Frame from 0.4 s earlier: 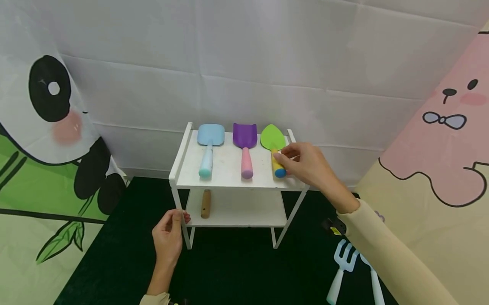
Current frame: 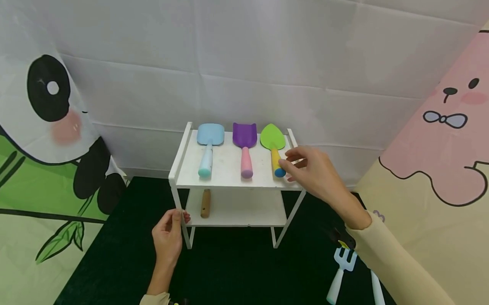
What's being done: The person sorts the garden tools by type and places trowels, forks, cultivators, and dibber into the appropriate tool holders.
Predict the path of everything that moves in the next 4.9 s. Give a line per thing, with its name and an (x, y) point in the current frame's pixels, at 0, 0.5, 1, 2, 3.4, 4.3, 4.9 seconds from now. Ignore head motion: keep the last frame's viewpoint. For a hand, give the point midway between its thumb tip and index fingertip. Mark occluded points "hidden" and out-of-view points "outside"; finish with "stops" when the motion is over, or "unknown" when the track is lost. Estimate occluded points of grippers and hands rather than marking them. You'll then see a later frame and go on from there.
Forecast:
right hand: (275, 161) (280, 171) (285, 186) (294, 217) (307, 249) (326, 270) (329, 274)

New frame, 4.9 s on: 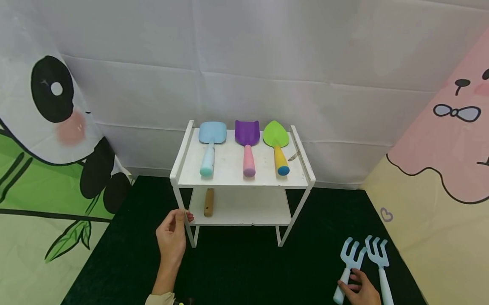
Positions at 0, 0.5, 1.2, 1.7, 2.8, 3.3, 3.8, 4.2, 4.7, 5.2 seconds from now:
light blue plastic hand rake: (347, 270) (346, 272) (336, 271) (330, 274) (299, 271) (283, 262) (271, 246) (266, 231) (260, 217) (252, 206)
right hand: (335, 274) (333, 277) (325, 278) (319, 282) (291, 280) (275, 271) (265, 253) (260, 239) (253, 221) (246, 209)

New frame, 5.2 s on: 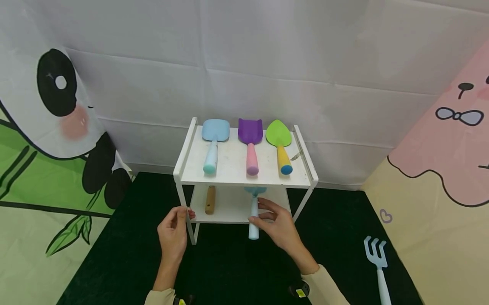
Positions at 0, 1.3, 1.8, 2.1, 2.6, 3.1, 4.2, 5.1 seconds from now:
light blue plastic hand rake: (254, 205) (246, 199) stops
right hand: (247, 208) (239, 194) (237, 194) (239, 194) (244, 201) (248, 210) (268, 231) (292, 243)

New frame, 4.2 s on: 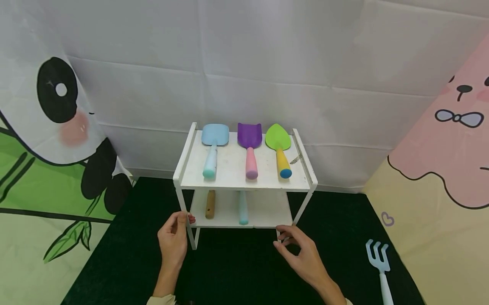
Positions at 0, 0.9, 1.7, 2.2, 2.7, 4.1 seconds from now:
right hand: (268, 235) (293, 246) (321, 250) (336, 255) (351, 263) unknown

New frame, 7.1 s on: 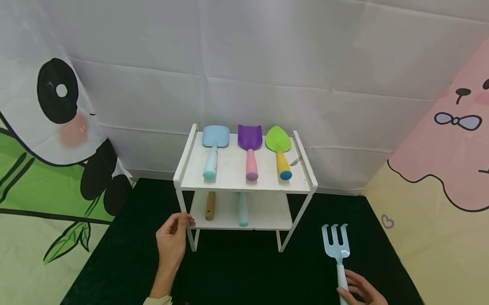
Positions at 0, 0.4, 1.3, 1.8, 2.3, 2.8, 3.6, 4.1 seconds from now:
light blue plastic hand rake: (340, 266) (333, 267) (312, 269) (299, 265) (291, 253) (284, 239) (279, 223) (276, 216)
right hand: (335, 276) (330, 276) (307, 279) (293, 274) (285, 265) (278, 249) (271, 230) (268, 222)

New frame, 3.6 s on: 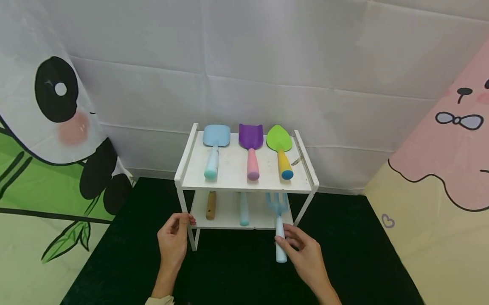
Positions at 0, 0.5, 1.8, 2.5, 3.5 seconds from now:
light blue plastic hand rake: (280, 223) (277, 215) (270, 204) stops
right hand: (272, 230) (269, 222) (262, 204) stops

